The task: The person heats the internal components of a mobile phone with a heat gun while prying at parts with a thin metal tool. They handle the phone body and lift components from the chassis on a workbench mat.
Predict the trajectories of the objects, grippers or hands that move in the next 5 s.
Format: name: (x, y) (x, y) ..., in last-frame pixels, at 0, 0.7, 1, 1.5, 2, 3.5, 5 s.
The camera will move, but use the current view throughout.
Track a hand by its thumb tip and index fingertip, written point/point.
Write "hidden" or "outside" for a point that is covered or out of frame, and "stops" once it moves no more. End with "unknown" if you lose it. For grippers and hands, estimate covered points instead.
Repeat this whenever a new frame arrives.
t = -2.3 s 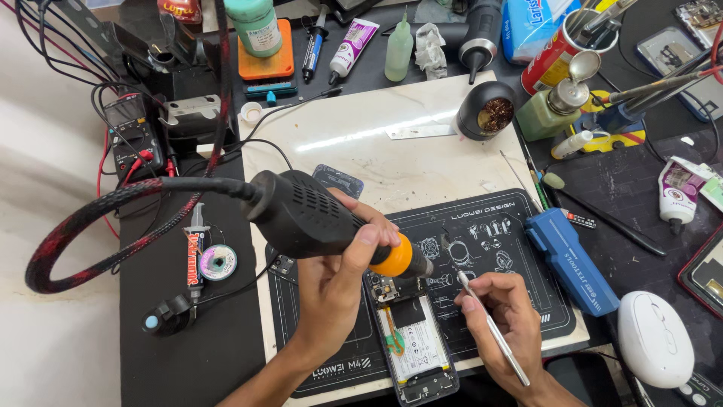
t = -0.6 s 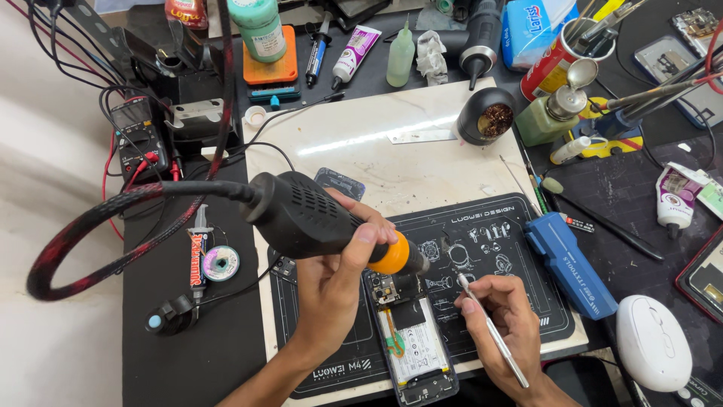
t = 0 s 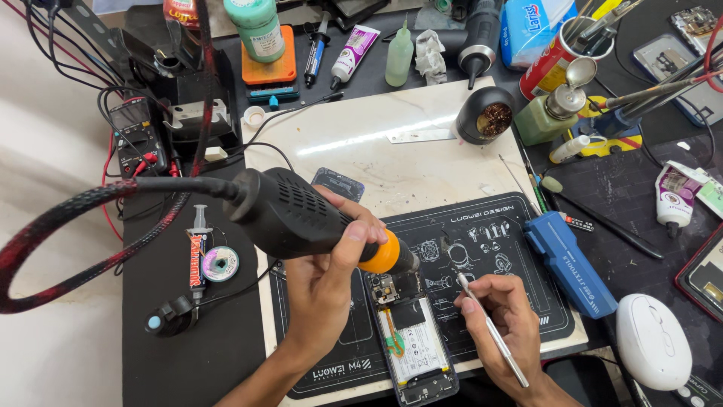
black and orange heat gun: (313, 219) (312, 216) (319, 222) (318, 224) (21, 150) (149, 70) (149, 70)
thin silver blade tool: (488, 323) (488, 323) (488, 323) (488, 323) (490, 322) (454, 331) (452, 327)
left hand: (361, 227)/(350, 200) (359, 226)/(351, 199) (364, 228)/(353, 201) (366, 230)/(353, 203) (118, 117)/(82, 104) (355, 275)/(309, 198) (432, 405)/(395, 305)
right hand: (467, 304)/(474, 285) (467, 304)/(474, 287) (467, 305)/(474, 288) (467, 305)/(474, 288) (470, 304)/(478, 287) (438, 320)/(442, 301) (431, 315)/(436, 294)

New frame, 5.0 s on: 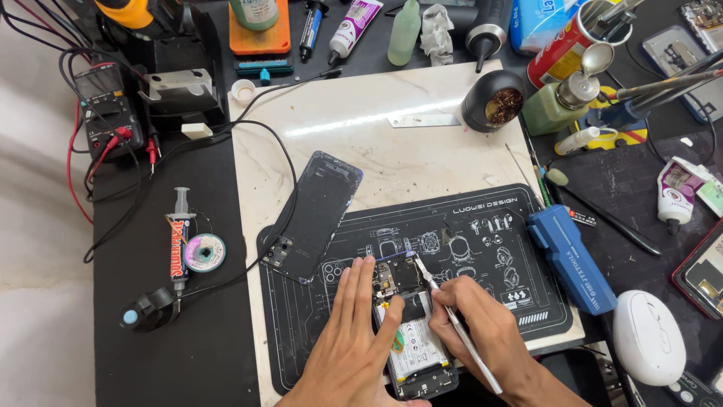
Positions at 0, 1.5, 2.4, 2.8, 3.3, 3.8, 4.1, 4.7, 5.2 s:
thin silver blade tool: (456, 323) (449, 322) (453, 326) (448, 322) (468, 316) (462, 293) (478, 295) (439, 283) (419, 275)
left hand: (432, 401)/(396, 298) outside/(397, 295) outside/(392, 296) outside/(395, 298) outside/(401, 303) outside/(399, 306) (411, 356)/(394, 312) (417, 357)/(392, 313) (434, 393)/(390, 310)
right hand: (434, 310)/(441, 289) (430, 308)/(434, 289) (431, 310)/(437, 291) (430, 305)/(434, 286) (444, 304)/(444, 286) (439, 287)/(442, 274) (448, 274)/(449, 257) (435, 274)/(430, 253) (436, 272)/(432, 259)

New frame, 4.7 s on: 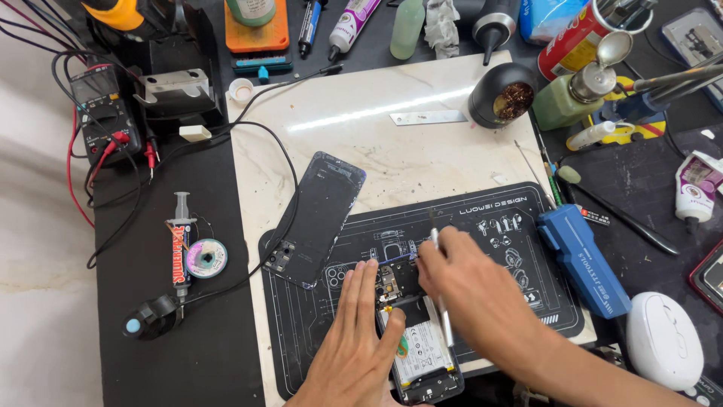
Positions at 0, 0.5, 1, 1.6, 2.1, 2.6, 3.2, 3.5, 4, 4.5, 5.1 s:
thin silver blade tool: (441, 288) (421, 279) (443, 240) (477, 334) (462, 335) (469, 327) (461, 335) (465, 330) (474, 312) (492, 307) (547, 352)
opened blue phone body with battery: (419, 331) (419, 331) (419, 331) (419, 331) (419, 331) (419, 331) (419, 331) (419, 331) (419, 331) (426, 346) (432, 373)
left hand: (419, 362)/(393, 317) (436, 399)/(391, 314) (417, 370)/(392, 317) (428, 396)/(410, 302) outside/(415, 305) outside/(414, 306) outside/(410, 317) outside/(411, 316) (436, 402)/(412, 325) (420, 352)/(412, 335) (403, 369)/(362, 295)
right hand: (437, 278)/(432, 257) (438, 277)/(434, 263) (427, 246)/(431, 224) (448, 312)/(459, 300) (436, 317)/(447, 304) (442, 303)/(453, 293) (435, 307)/(447, 300) (438, 306)/(451, 299) (446, 298)/(458, 288) (452, 286)/(445, 264) (476, 353)/(469, 319)

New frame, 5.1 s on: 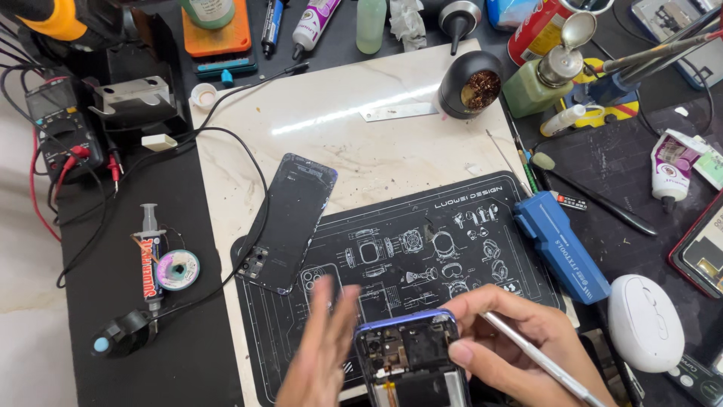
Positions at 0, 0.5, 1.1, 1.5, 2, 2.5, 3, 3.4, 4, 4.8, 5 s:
thin silver blade tool: (525, 346) (513, 352) (500, 334) (500, 352) (529, 367) (539, 376) (491, 315) (465, 327) (465, 335) (459, 340) (455, 343)
opened blue phone body with battery: (412, 373) (405, 375) (425, 372) (446, 383) (437, 404) (413, 403) (381, 344) (372, 331) (385, 340) (397, 339) (399, 337)
left hand: (382, 372)/(340, 298) (417, 375)/(394, 299) (423, 370)/(403, 308) (431, 357)/(420, 317) (438, 374)/(437, 336) (454, 399)/(457, 344) (386, 309)/(383, 288) (383, 308)/(341, 246) (416, 320)/(342, 259) (427, 318)/(343, 265) (430, 321)/(345, 266)
right hand: (455, 350)/(448, 317) (445, 345)/(442, 314) (450, 331)/(450, 310) (440, 335)/(453, 325) (475, 362)/(483, 361) (486, 375)/(493, 371) (457, 273)/(437, 258) (428, 301)/(438, 289) (426, 300)/(435, 295) (423, 302)/(434, 298) (420, 302)/(433, 295)

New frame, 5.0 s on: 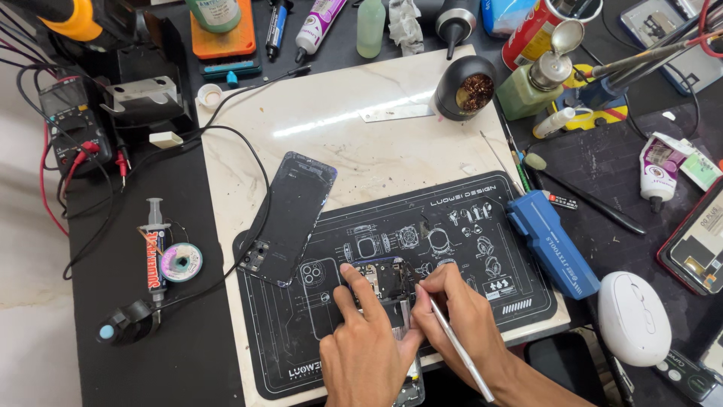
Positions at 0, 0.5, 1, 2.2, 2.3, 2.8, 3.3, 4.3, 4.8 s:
thin silver blade tool: (451, 336) (451, 334) (447, 330) (446, 326) (459, 331) (449, 333) (451, 327) (463, 303) (459, 301)
opened blue phone body with battery: (394, 327) (389, 326) (385, 328) (387, 327) (385, 327) (393, 329) (397, 327) (383, 325) (377, 323)
left hand: (427, 315)/(343, 261) (420, 314)/(342, 257) (412, 315)/(343, 253) (413, 309)/(340, 255) (413, 311)/(340, 255) (425, 322)/(342, 263) (432, 317)/(342, 262) (411, 310)/(344, 251) (411, 310)/(357, 242)
right hand: (416, 296)/(429, 289) (417, 298)/(429, 285) (418, 299)/(423, 283) (415, 300)/(417, 280) (421, 293)/(426, 279) (414, 301)/(426, 291) (416, 297)/(423, 283) (423, 277)/(416, 256) (423, 279)/(419, 261)

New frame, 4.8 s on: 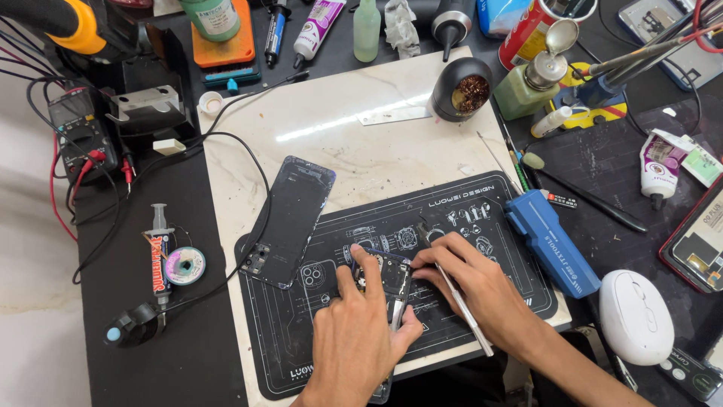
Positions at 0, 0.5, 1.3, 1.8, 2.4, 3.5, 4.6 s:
black and orange heat gun: (54, 16) (54, 16) (54, 16) (54, 16) outside (299, 202) (285, 202)
thin silver blade tool: (459, 300) (473, 288) (490, 290) (474, 287) (478, 285) stops
left hand: (411, 310)/(357, 243) (414, 309)/(355, 245) (415, 290)/(342, 249) (249, 167)/(199, 161) outside (357, 211)/(330, 178) (337, 211)/(315, 181)
right hand: (422, 278)/(418, 261) (438, 263)/(440, 250) (459, 251)/(447, 239) (444, 264)/(450, 254) (448, 260)/(454, 249) (451, 258)/(455, 252) (450, 263)/(453, 258)

